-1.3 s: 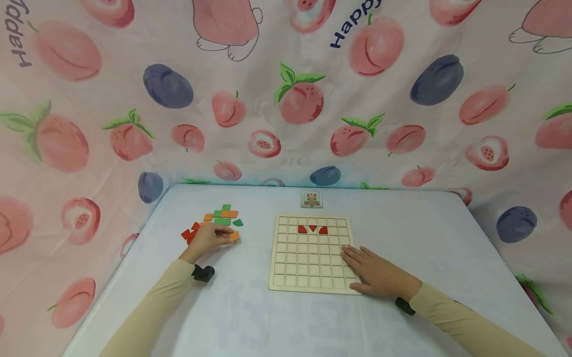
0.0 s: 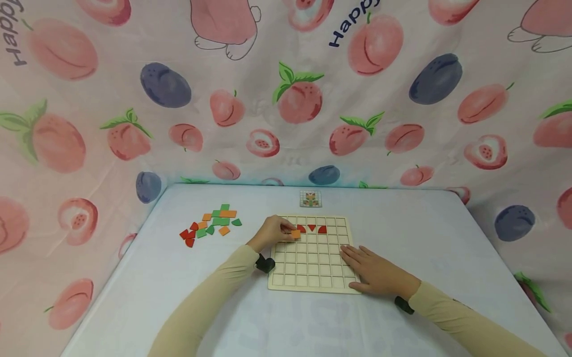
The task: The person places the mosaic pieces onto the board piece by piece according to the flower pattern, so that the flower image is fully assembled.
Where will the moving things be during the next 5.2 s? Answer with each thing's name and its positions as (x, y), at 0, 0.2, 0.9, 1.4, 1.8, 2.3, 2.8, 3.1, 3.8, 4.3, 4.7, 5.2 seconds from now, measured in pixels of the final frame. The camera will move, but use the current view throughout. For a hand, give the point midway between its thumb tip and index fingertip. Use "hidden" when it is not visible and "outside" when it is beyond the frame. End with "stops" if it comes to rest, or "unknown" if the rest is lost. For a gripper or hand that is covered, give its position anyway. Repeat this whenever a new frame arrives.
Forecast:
left hand: (297, 235) (302, 236) (303, 238) (290, 230) (259, 223) (232, 226) (226, 229) (226, 231) (231, 231) (236, 233) stops

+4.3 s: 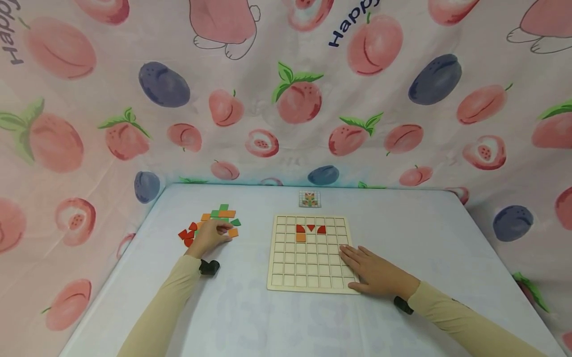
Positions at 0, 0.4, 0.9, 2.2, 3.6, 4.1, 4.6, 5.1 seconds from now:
orange square tile: (233, 232) (233, 233) (233, 233) (287, 231) (310, 237) stops
left hand: (235, 233) (235, 234) (235, 234) (289, 232) (313, 236) stops

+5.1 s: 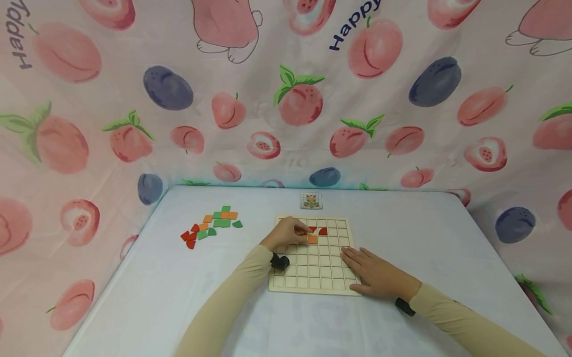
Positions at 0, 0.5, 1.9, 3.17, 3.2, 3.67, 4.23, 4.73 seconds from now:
left hand: (312, 237) (282, 226) (238, 214) stops

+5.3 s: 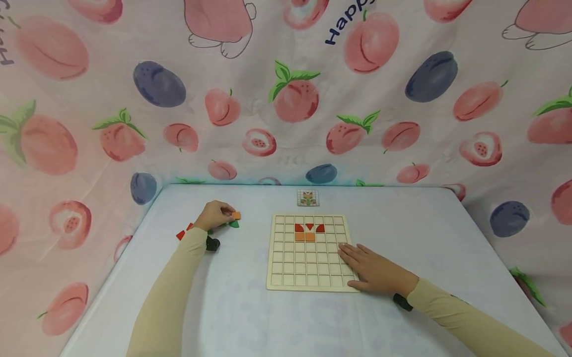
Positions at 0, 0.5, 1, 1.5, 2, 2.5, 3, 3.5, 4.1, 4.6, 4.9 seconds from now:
orange square tile: (236, 215) (241, 212) (271, 212) (301, 222) (317, 230) (320, 236) stops
left hand: (237, 215) (243, 213) (272, 213) (303, 224) (318, 232) (322, 237) (321, 237) (315, 236) (268, 232) (229, 224) (217, 221)

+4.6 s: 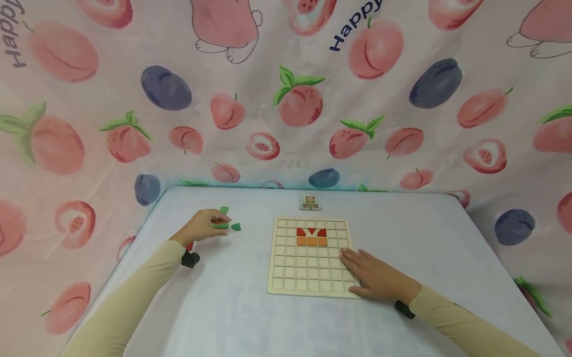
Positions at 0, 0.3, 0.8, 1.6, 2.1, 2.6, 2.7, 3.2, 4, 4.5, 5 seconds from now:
orange square tile: (205, 220) (205, 220) (205, 220) (209, 221) (208, 220) (208, 220) (208, 220) (213, 215) (264, 219) (295, 231) (309, 243)
left hand: (232, 227) (219, 223) (211, 218) (211, 220) (210, 220) (210, 221) (210, 221) (217, 216) (265, 221) (296, 232) (311, 245)

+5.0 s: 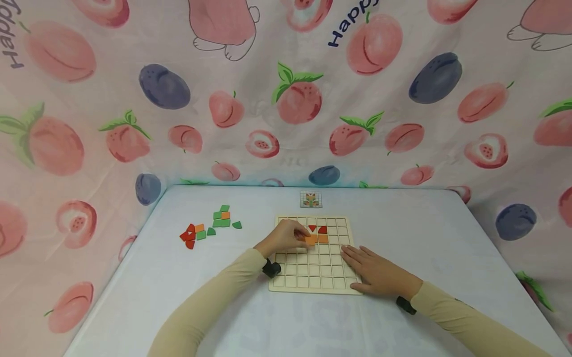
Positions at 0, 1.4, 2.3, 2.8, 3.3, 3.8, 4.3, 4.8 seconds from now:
left hand: (311, 242) (305, 245) (245, 225) (225, 220) (238, 223) (240, 224) stops

